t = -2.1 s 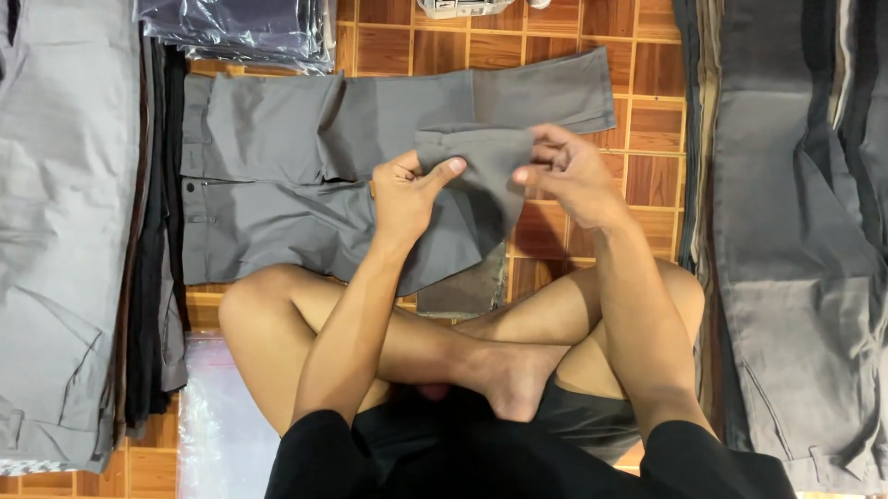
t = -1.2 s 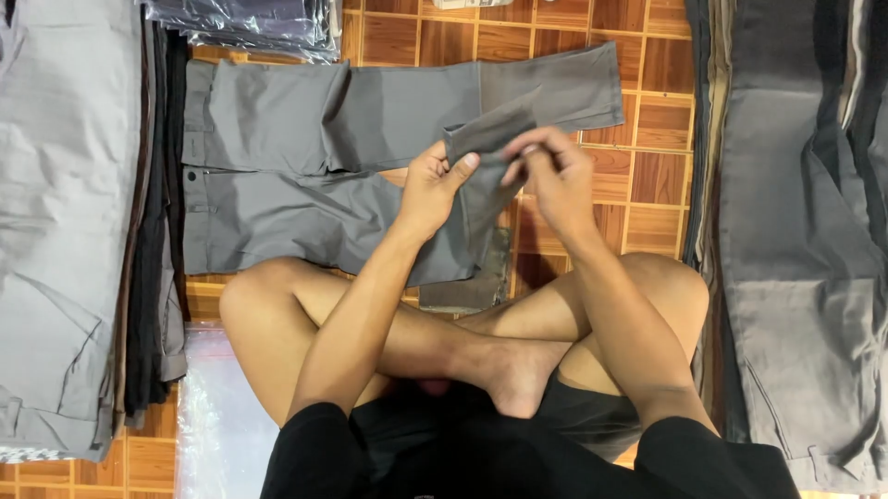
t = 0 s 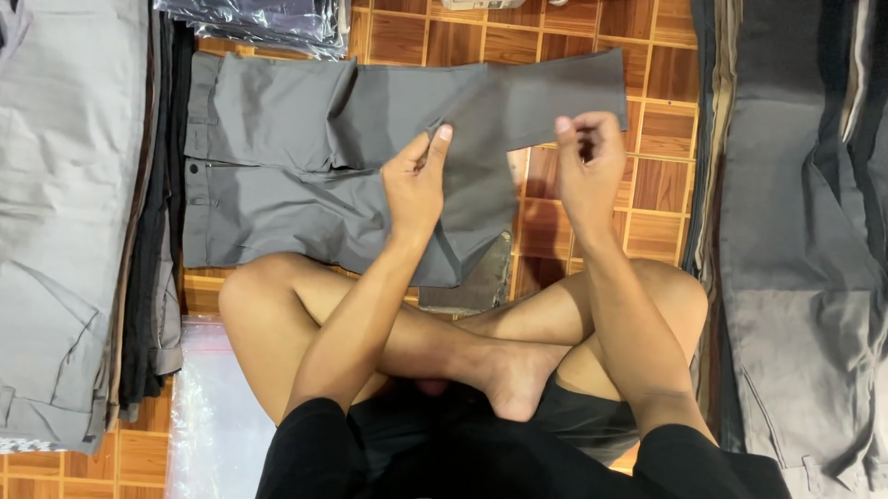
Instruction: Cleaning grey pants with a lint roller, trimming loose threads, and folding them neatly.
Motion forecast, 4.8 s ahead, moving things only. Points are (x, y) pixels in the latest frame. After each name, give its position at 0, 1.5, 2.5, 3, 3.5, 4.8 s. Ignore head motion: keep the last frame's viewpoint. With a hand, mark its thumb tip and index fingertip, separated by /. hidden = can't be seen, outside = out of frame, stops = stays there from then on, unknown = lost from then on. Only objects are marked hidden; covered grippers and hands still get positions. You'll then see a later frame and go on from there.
left hand: (445, 136)/(452, 155) (475, 216)/(469, 234) (425, 134)/(444, 126) (464, 153)/(455, 119) (446, 151)/(467, 149) (501, 249)/(514, 215)
right hand: (565, 118)/(569, 122) (485, 230)/(524, 239) (520, 160)/(518, 156) (508, 154)/(500, 149) (540, 144)/(537, 196) (620, 164)/(629, 165)

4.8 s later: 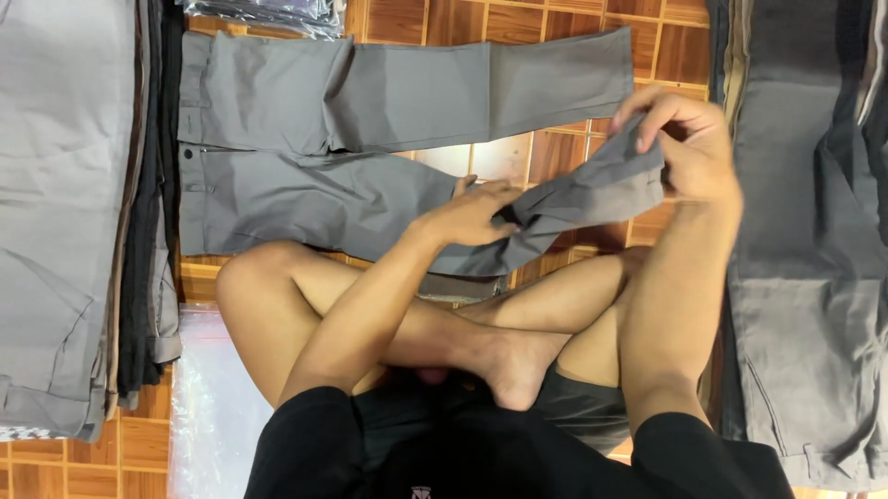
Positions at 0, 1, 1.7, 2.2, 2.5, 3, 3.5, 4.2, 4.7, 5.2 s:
left hand: (506, 233)/(521, 198) (472, 141)/(477, 114) (486, 142)/(486, 133) (461, 117)/(457, 80) (520, 165)/(491, 96) (474, 130)/(469, 136) (478, 145)/(488, 140) (481, 142)/(491, 145) (515, 164)/(498, 158) (441, 114)/(441, 116)
right hand: (639, 148)/(650, 149) (577, 100)/(575, 89) (523, 162)/(534, 108) (564, 100)/(559, 95) (509, 161)/(482, 125) (593, 108)/(603, 169) (578, 103)/(567, 130) (523, 130)/(516, 127) (509, 148)/(511, 149) (536, 124)/(521, 126)

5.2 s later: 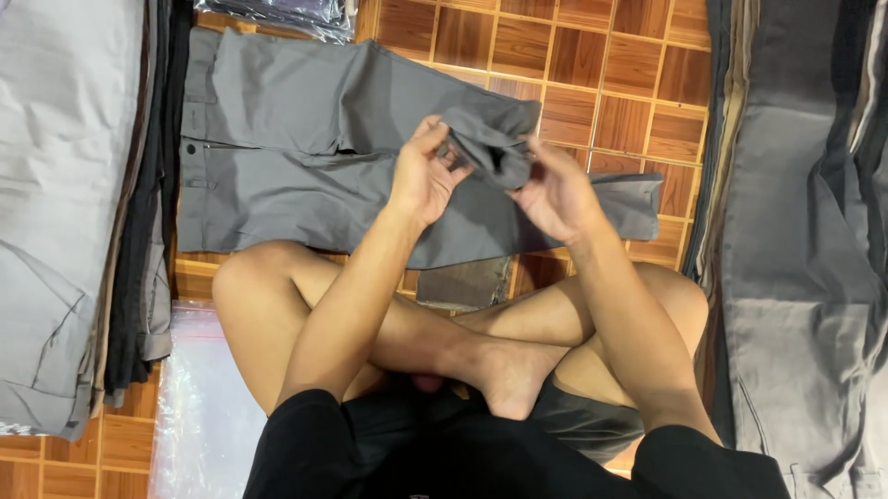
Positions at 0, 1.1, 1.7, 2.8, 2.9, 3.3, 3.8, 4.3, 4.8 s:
left hand: (443, 123)/(443, 125) (465, 146)/(473, 99) (486, 157)/(436, 105) (463, 133)/(463, 144) (494, 164)/(490, 116) (508, 182)/(509, 174) (501, 171)/(494, 167) (511, 170)/(507, 154) (502, 166)/(511, 148)
right hand: (536, 137)/(521, 138) (557, 136)/(534, 133) (550, 153)/(531, 138) (590, 142)/(577, 143) (568, 138)/(537, 125) (545, 138)/(527, 149) (512, 172)/(505, 160) (514, 157)/(511, 158) (524, 152)/(520, 160)

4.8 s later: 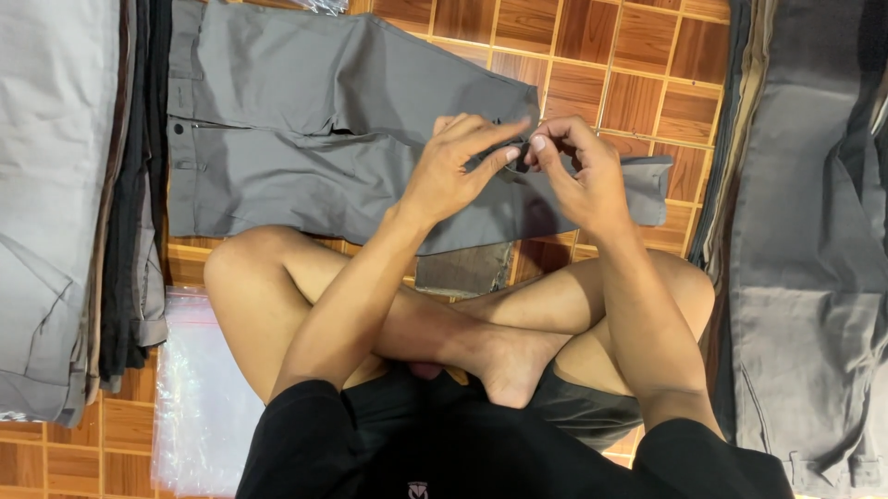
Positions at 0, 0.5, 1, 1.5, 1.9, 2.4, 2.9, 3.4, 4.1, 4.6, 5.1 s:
grey pants: (376, 134) (381, 134) (377, 137) (355, 120) (349, 119) (354, 127) (375, 140) (371, 139) stops
black-handled scissors: hidden hidden hidden outside outside (527, 178) (513, 168) (511, 170) (546, 159) (517, 169) (513, 170)
left hand: (515, 151)/(526, 132) (514, 152)/(509, 148) (485, 115)/(487, 108) (452, 94)/(455, 90) (465, 103)/(467, 96) (470, 92)/(482, 106) (494, 132)/(501, 146) (486, 125)/(501, 144) (476, 127)/(480, 128) (487, 146)/(483, 141) (487, 150)/(486, 146)
right hand: (539, 137)/(534, 145) (544, 132)/(538, 140) (558, 52)/(553, 53) outside outside (504, 205)/(537, 171) (495, 204)/(529, 178) (504, 205)/(509, 197) (522, 190)/(536, 179) (507, 206)/(542, 178) (506, 208)/(537, 184)

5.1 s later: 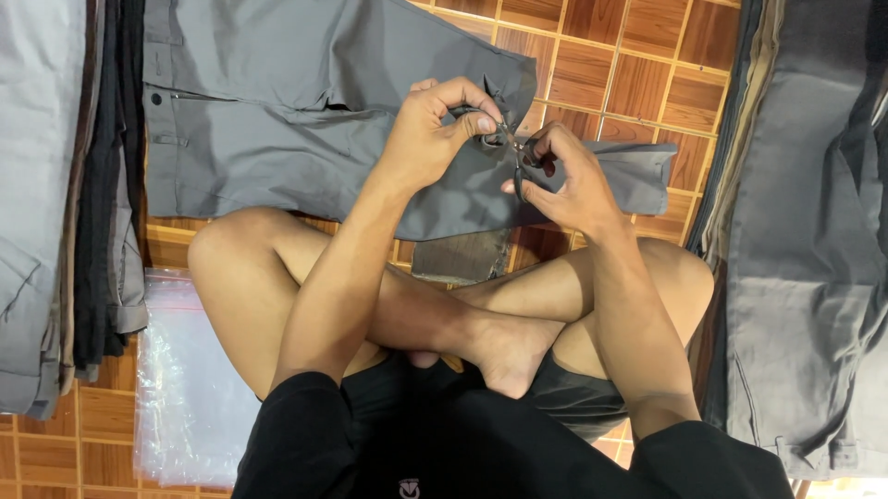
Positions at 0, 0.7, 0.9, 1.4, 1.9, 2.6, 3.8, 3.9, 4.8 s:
black-handled scissors: (518, 148) (526, 149) (536, 142) (522, 141) (537, 133) (537, 131) (513, 141) (513, 140) (512, 128)
left hand: (493, 127)/(493, 122) (492, 121)/(491, 118) (493, 111)/(487, 107) (491, 112)/(492, 110) (481, 115)/(507, 110) (473, 109)/(483, 96) (494, 127)/(488, 98) (494, 125)/(488, 97) (490, 119)/(482, 92)
right hand: (508, 188)/(542, 164) (518, 180)/(553, 164) (529, 172)/(563, 165) (523, 175)/(554, 166) (523, 162)/(558, 153) (521, 161)/(557, 150) (501, 174)/(539, 150) (503, 169)/(541, 145) (513, 157)/(540, 137)

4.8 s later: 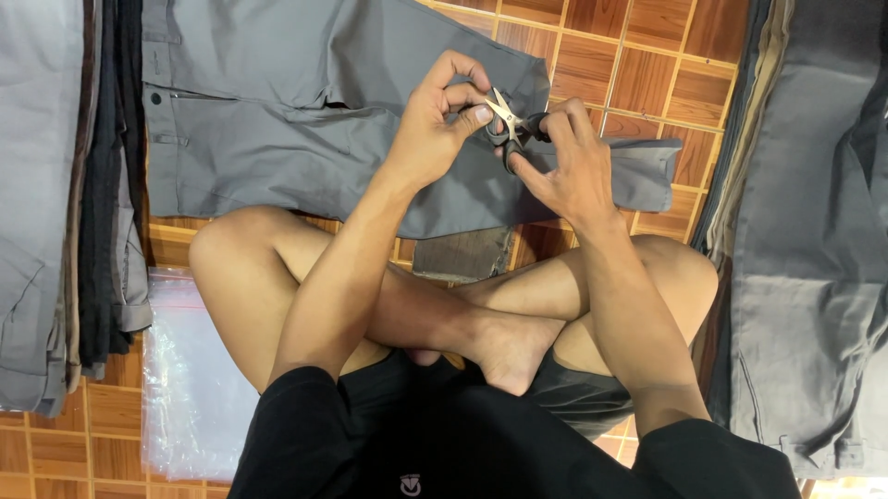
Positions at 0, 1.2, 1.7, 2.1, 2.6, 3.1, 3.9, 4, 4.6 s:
grey pants: (368, 109) (345, 80) (324, 79) (340, 92) (389, 123) (436, 148) (414, 120) (394, 114) (366, 100)
black-handled scissors: (512, 125) outside outside outside outside hidden hidden hidden hidden
left hand: (489, 116)/(481, 88) (450, 77)/(465, 82) (426, 60)/(444, 40) (484, 79)/(516, 71) (511, 162)/(524, 147) (565, 158)/(557, 135) (523, 137)/(535, 130) (454, 118)/(459, 101) (368, 103)/(360, 81)
right hand: (513, 153)/(540, 133) outside outside (552, 121)/(547, 125) (563, 165)/(586, 116) (643, 156)/(649, 153) (681, 93)/(680, 73) (630, 93)/(629, 71) (612, 73)/(626, 64)

